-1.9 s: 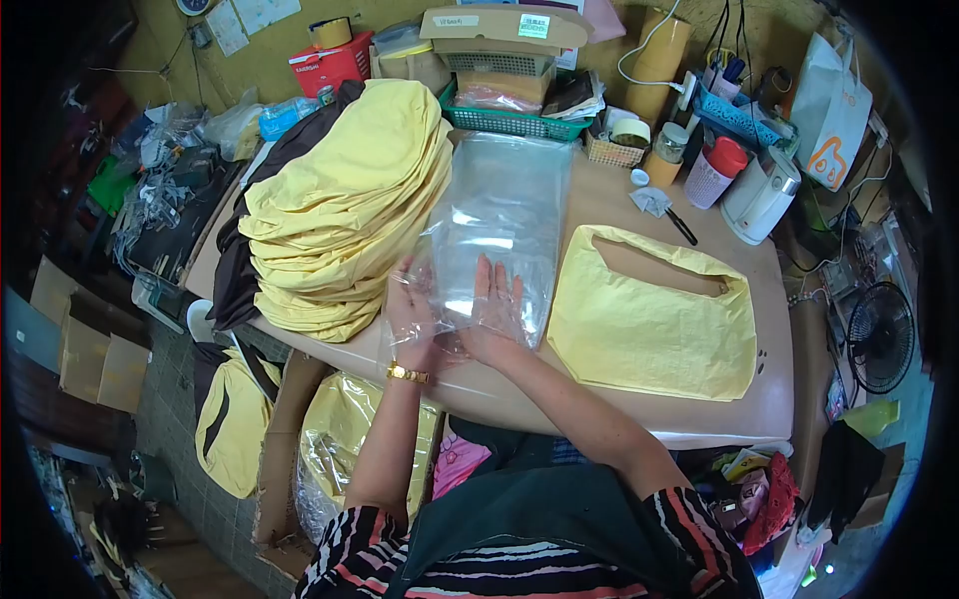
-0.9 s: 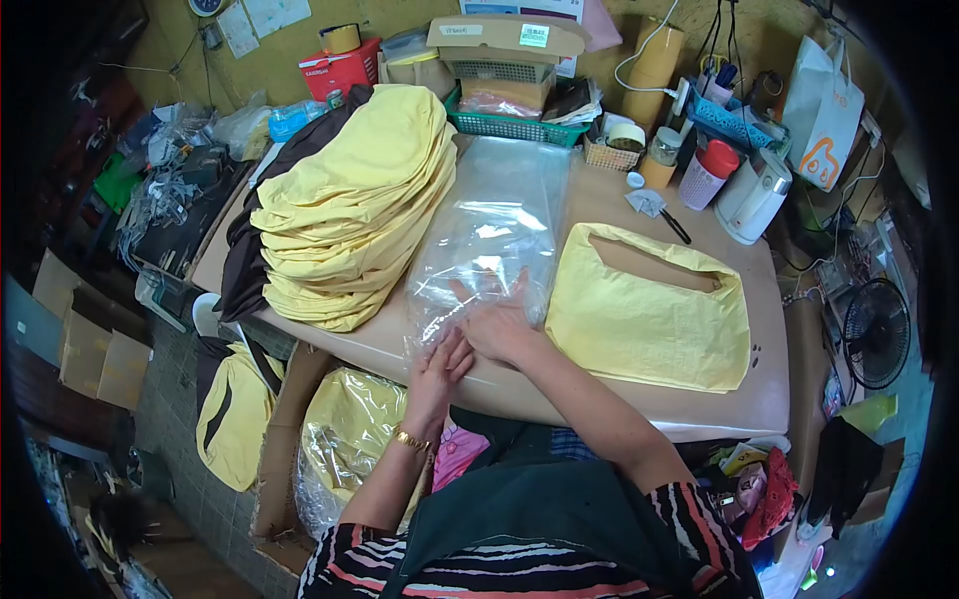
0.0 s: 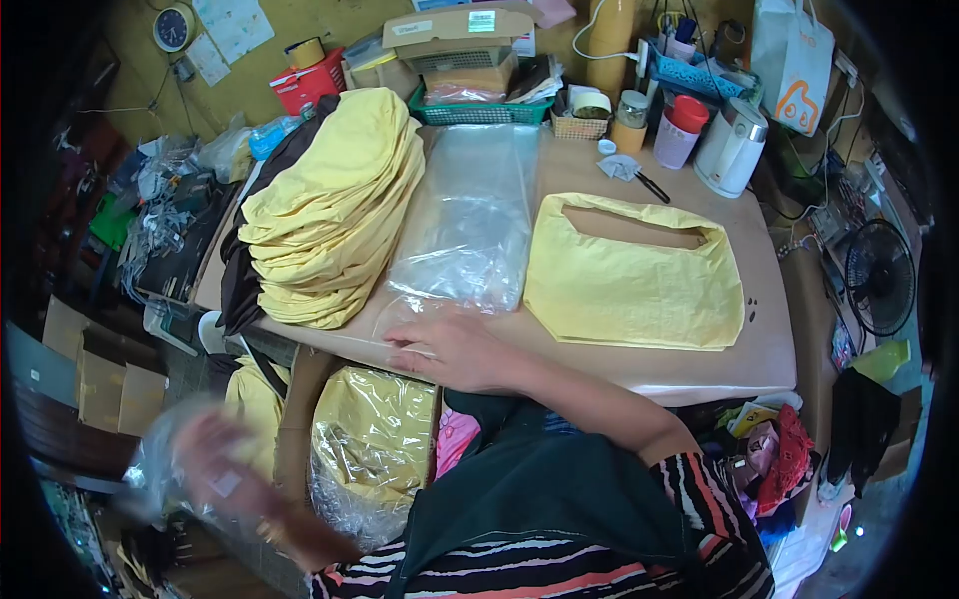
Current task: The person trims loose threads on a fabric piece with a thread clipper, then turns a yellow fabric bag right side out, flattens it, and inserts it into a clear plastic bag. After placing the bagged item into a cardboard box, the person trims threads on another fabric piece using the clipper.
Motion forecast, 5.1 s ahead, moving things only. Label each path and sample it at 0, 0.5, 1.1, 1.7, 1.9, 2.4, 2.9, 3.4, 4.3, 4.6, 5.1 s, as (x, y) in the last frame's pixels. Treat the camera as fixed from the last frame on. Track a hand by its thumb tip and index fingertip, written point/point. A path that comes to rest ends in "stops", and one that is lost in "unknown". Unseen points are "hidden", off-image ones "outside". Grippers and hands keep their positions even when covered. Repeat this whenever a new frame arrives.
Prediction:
clear plastic bag: (202, 457) (508, 358) (573, 363) (562, 352) (562, 354) (568, 346) (567, 348) (554, 353) (588, 348) (569, 343) (556, 349)
left hand: (224, 421)/(210, 410) (534, 305)/(516, 288) (596, 335)/(589, 330) (552, 287)/(551, 304) (571, 302)/(567, 289) (553, 289)/(559, 308) (571, 306)/(569, 309) (515, 257)/(527, 280) (447, 201)/(455, 232) (447, 218)/(462, 234) (432, 235)/(454, 238)
right hand: (407, 368)/(403, 336) (608, 334)/(606, 326) (650, 323)/(670, 273) (588, 318)/(597, 313) (589, 320)/(595, 314) (585, 314)/(594, 321) (607, 302)/(606, 307) (615, 406)/(621, 390) (708, 347)/(692, 338) (669, 346)/(667, 353) (667, 370)/(654, 369)

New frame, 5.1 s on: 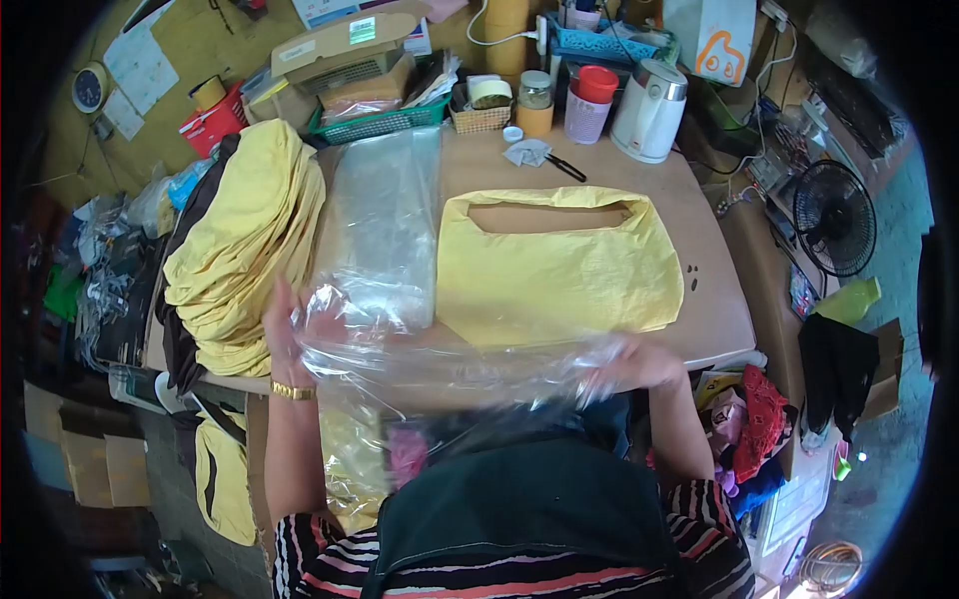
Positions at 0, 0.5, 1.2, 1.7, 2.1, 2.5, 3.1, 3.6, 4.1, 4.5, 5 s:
clear plastic bag: (457, 374) (529, 347) (540, 349) (533, 338) (524, 332) (514, 351) (544, 147) (560, 217) (570, 231) (657, 212) (311, 273)
yellow fabric bag: (559, 271) (559, 271) (559, 271) (559, 271) (559, 271) (559, 271) (556, 270) (555, 269) (567, 294) (591, 329) (514, 318)
left hand: (314, 279)/(336, 277) (378, 311)/(389, 315) (373, 314)/(376, 331) (412, 360)/(414, 359) (378, 305)/(391, 310) (344, 329)/(348, 329) (521, 290)/(494, 269) (562, 305)/(529, 274) (561, 325)/(514, 289) (569, 392)/(583, 336) (222, 350)/(213, 321)
right hand: (590, 373)/(577, 372) (676, 291)/(649, 289) (667, 317)/(638, 297) (676, 302)/(658, 290) (675, 289)/(648, 286) (678, 353)/(639, 322) (524, 308)/(518, 269) (582, 324)/(606, 280) (667, 370)/(650, 350) (539, 297)/(537, 288) (493, 285)/(496, 279)

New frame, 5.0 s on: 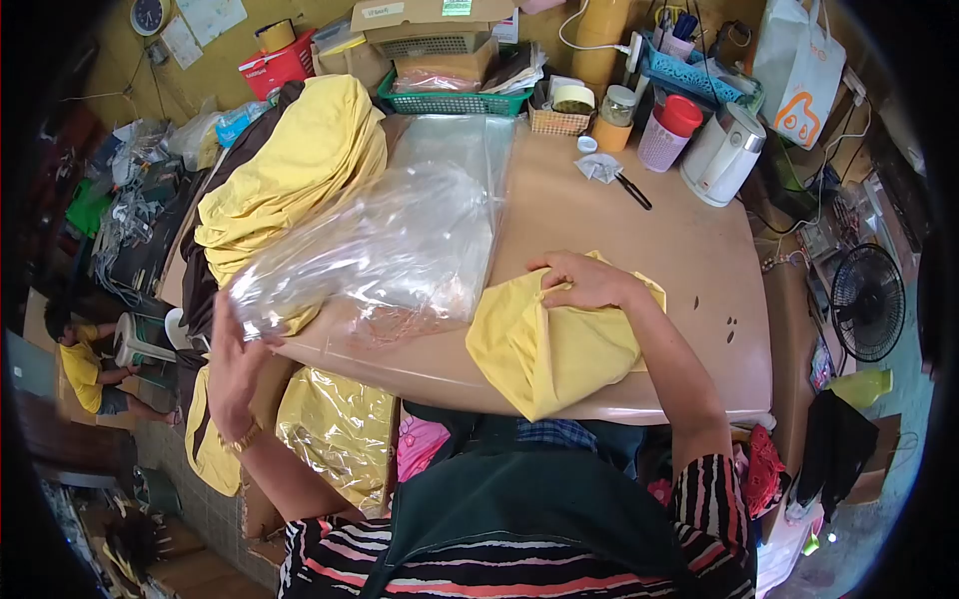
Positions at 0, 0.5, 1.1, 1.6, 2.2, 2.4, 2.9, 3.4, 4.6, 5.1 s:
clear plastic bag: (367, 247) (407, 217) (570, 235) (509, 231) (609, 318) (604, 331) (585, 346) (655, 316) (650, 336) (635, 361)
yellow fabric bag: (557, 332) (623, 294) (562, 312) (494, 218) (627, 306) (610, 325) (591, 355) (626, 290) (649, 320) (627, 353)
left hand: (254, 312)/(248, 277) (336, 239)/(348, 195) (583, 265)/(639, 235) (594, 357)/(641, 331) (637, 440)/(685, 378) (632, 498)/(693, 463) (669, 285)/(657, 262) (776, 441)/(788, 434) (569, 357)/(569, 347) (532, 394)/(532, 377)
right hand: (548, 297)/(550, 291) (676, 277)/(678, 274) (608, 265)/(604, 268) (554, 260)/(554, 242) (598, 316)/(600, 279) (575, 292)/(597, 246) (535, 333)/(532, 271) (596, 273)/(611, 244) (577, 307)/(580, 261) (610, 309)/(635, 270)

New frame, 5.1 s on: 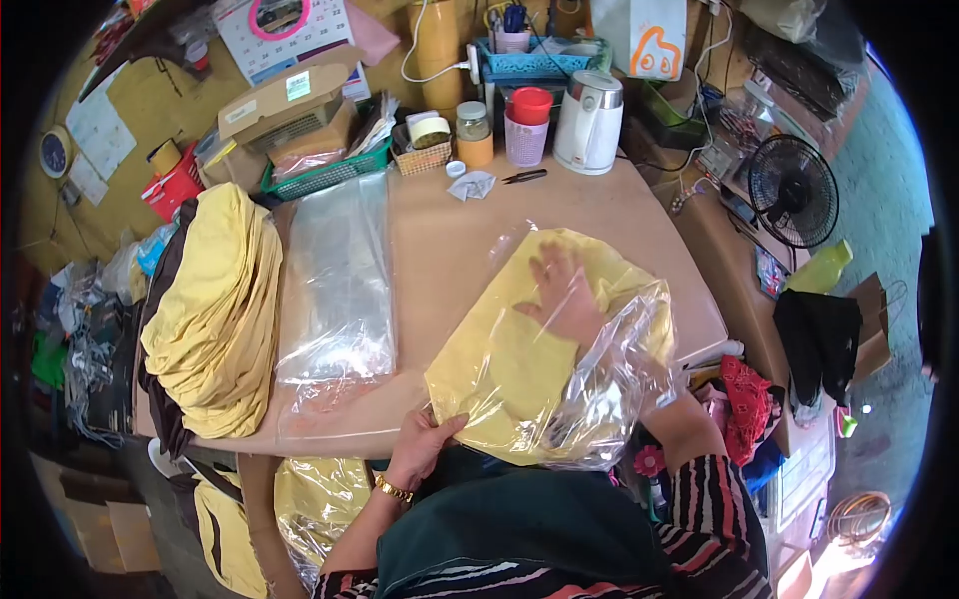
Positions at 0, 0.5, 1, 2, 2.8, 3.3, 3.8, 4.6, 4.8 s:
clear plastic bag: (554, 352) (541, 340) (526, 348) (459, 318) (518, 321) (507, 319) (479, 328) (512, 326) (589, 245)
yellow fabric bag: (542, 347) (523, 336) (514, 342) (393, 335) (425, 351) (431, 344) (425, 353) (460, 350) (522, 302)
left hand: (464, 417)/(462, 402) (464, 427)/(459, 410) (424, 383)/(429, 385) (351, 427)/(353, 422) (450, 387)/(422, 339) (500, 356)/(471, 310) (346, 277)/(329, 255) (422, 286)/(402, 257) (405, 268)/(377, 241)
right hand: (513, 313)/(527, 268) (487, 293)/(490, 244) (486, 312)/(481, 263) (642, 312)/(641, 302) (727, 302)/(731, 289) (570, 290)/(599, 254) (603, 259)/(617, 247) (639, 238)/(646, 234) (633, 56)/(621, 55)

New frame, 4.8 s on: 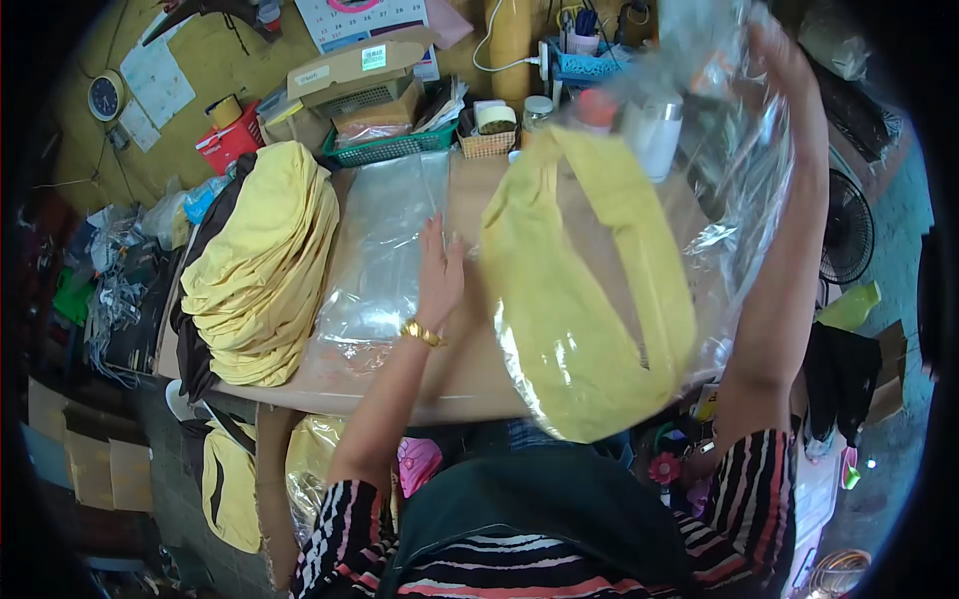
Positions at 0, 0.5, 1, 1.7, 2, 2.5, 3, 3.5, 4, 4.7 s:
clear plastic bag: (644, 240) (584, 200) (527, 325) (530, 323) (530, 323) (534, 332) (513, 312) (477, 308) (502, 308) (525, 319)
yellow fabric bag: (577, 285) (487, 245) (465, 337) (465, 334) (467, 333) (478, 333) (483, 339) (454, 346) (477, 342) (502, 342)
left hand: (466, 241)/(440, 212) (405, 277)/(386, 253) (415, 250)/(411, 243) (462, 260)/(444, 227) (466, 255)/(444, 219) (599, 297)/(606, 270) (365, 199)/(355, 183) (298, 169)/(292, 167) (283, 203)/(279, 211) (316, 227)/(301, 225)
right hand: (700, 74)/(689, 71) (737, 28)/(742, 21) (667, 308)/(675, 311) (670, 308)/(675, 313) (669, 302)/(676, 308) (627, 277)/(622, 265) (685, 289)/(681, 276) (656, 231)/(661, 220) (685, 199)/(681, 205) (691, 271)/(706, 255)

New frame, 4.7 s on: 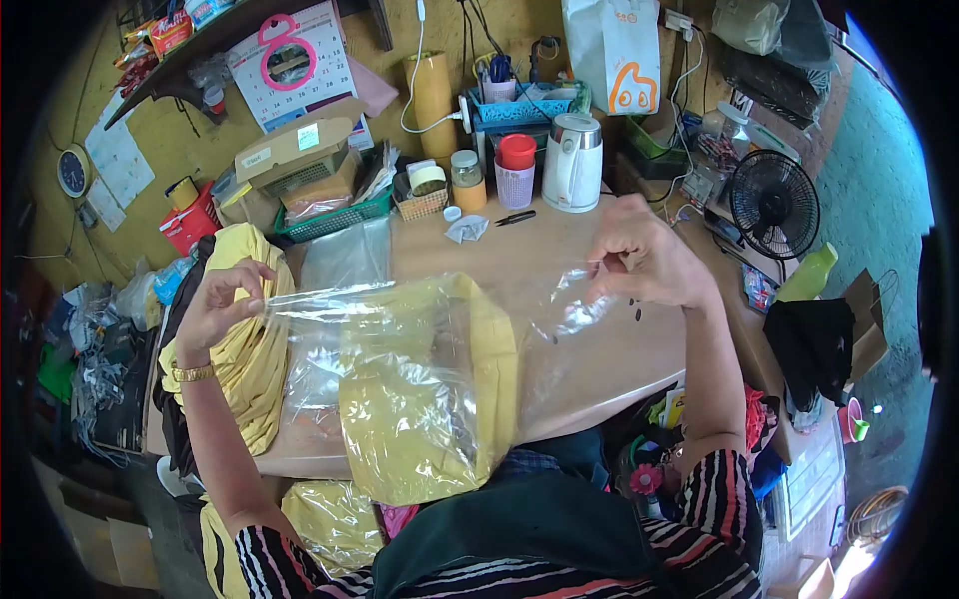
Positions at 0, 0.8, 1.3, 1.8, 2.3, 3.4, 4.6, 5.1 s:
clear plastic bag: (442, 367) (432, 371) (414, 381) (415, 395) (411, 395) (419, 387) (410, 388) (411, 388)
yellow fabric bag: (426, 389) (407, 397) (394, 404) (398, 397) (400, 396) (399, 391) stops
left hand: (265, 310)/(254, 308) (239, 333)/(227, 332) (266, 262)/(270, 245) (470, 351)/(434, 263) (458, 378)/(475, 377) (445, 374)/(436, 377) (469, 360)/(468, 355) (478, 373)/(477, 359)
right hand: (596, 294)/(609, 276) (625, 259)/(638, 246) (629, 238)/(619, 234) (455, 307)/(457, 300) (466, 332)/(459, 311) (519, 291)/(521, 268) (494, 356)/(491, 353) (485, 356)/(485, 349)

